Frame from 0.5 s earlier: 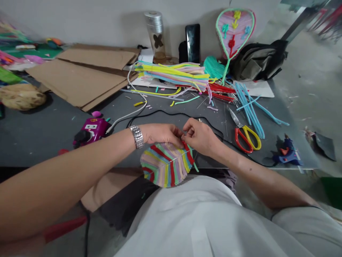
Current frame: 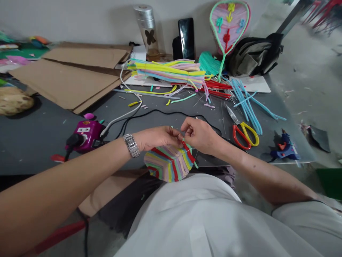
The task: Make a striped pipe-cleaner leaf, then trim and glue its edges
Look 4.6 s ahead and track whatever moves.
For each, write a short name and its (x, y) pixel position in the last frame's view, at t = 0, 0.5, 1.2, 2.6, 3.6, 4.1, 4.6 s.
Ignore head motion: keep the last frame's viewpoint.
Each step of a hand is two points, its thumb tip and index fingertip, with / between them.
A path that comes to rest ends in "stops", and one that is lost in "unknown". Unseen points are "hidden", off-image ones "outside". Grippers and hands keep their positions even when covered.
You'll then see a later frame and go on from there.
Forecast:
striped pipe-cleaner leaf: (169, 161) (169, 159) (162, 152) (161, 155) (157, 157) stops
left hand: (185, 150)/(185, 146) (186, 145)/(184, 143) (178, 136)/(175, 136) (168, 137)/(170, 136) (173, 149)/(175, 142) (171, 150)/(174, 144) (170, 149)/(175, 144)
right hand: (186, 138)/(183, 134) (193, 140)/(192, 138) (201, 126)/(202, 126) (186, 136)/(184, 139) (176, 129)/(174, 130) (176, 132)/(170, 134) (175, 132)/(169, 135)

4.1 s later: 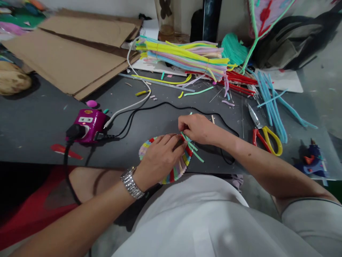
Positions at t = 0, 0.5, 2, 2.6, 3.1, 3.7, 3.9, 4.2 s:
right hand: (188, 131)/(181, 132) (187, 131)/(180, 133) (194, 136)/(189, 140) (189, 139)/(190, 142) (191, 138)/(190, 141) (199, 149)/(198, 156) stops

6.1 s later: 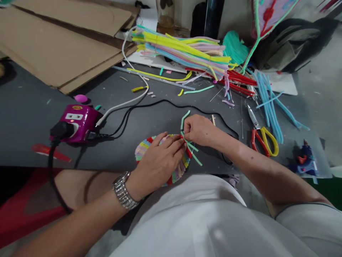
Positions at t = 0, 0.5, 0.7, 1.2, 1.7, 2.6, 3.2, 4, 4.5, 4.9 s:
right hand: (188, 136)/(186, 137) (188, 136)/(188, 137) (187, 136)/(188, 137) (189, 130)/(181, 133) (186, 133)/(180, 137) (239, 128)/(234, 125) (194, 128)/(186, 132) (187, 131)/(180, 133) (200, 149)/(198, 152) (199, 152)/(196, 156)

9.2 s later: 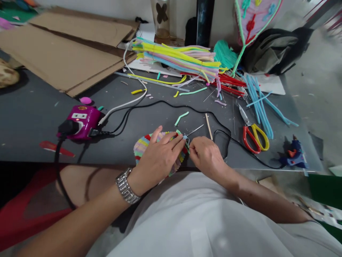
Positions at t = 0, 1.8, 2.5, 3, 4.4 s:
blue hot glue gun: (293, 154) hidden (214, 151) (202, 153) (200, 153)

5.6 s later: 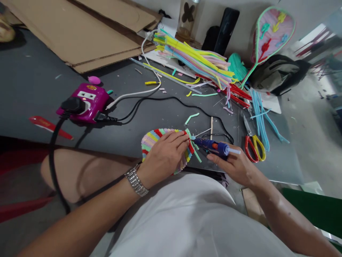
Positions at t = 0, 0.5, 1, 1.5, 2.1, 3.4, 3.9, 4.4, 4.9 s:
blue hot glue gun: (213, 147) (211, 146) (218, 151) (219, 161) (215, 158) (217, 159) (217, 159) (216, 160) (225, 151)
right hand: (208, 157)/(211, 158) (207, 155)/(209, 156) (213, 161)/(215, 164) (215, 170)/(223, 175) (213, 167)/(220, 171) (214, 168)/(221, 173) (213, 167)/(221, 172) (213, 168)/(220, 173) (217, 160)/(219, 164)

